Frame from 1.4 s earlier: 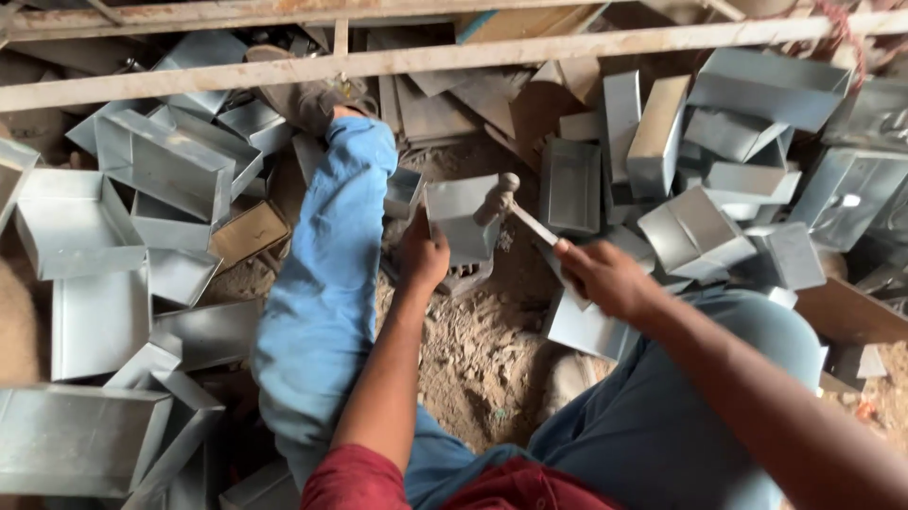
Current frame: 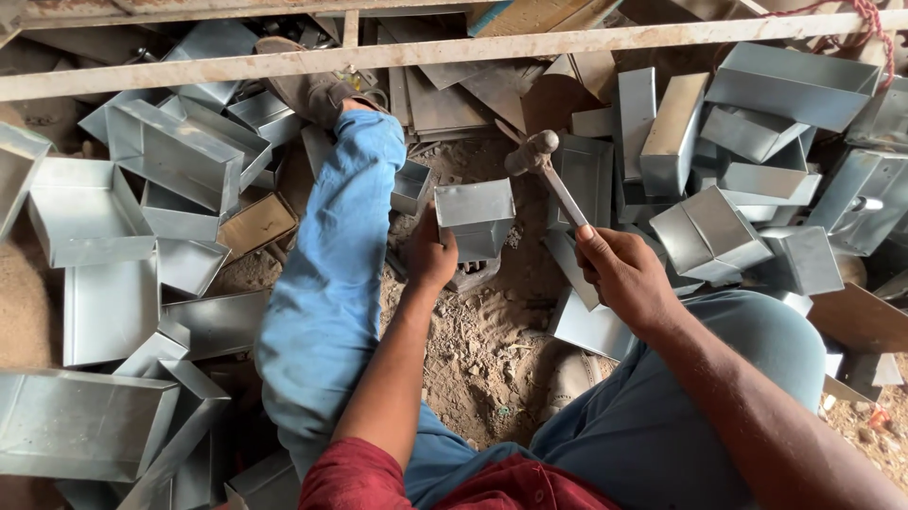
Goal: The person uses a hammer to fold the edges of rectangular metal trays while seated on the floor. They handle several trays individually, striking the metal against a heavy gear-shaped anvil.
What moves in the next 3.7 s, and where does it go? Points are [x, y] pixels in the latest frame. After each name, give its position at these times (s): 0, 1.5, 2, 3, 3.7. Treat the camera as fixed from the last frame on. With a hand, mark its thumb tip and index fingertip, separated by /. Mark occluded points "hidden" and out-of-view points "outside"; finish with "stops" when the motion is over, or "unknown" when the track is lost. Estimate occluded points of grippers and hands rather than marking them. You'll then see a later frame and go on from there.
hammer: [566, 203] [629, 198] [550, 201] [553, 215] [614, 230]
small rectangular metal tray: [475, 218] [447, 223] [455, 220] [451, 223] [501, 260]
left hand: [446, 218]/[449, 204] [459, 235]/[462, 195] [456, 225]/[469, 192] [457, 223]/[460, 194] [461, 245]/[476, 221]
right hand: [585, 227]/[583, 268] [609, 228]/[590, 262] [559, 219]/[558, 248] [561, 236]/[554, 266] [618, 215]/[614, 249]

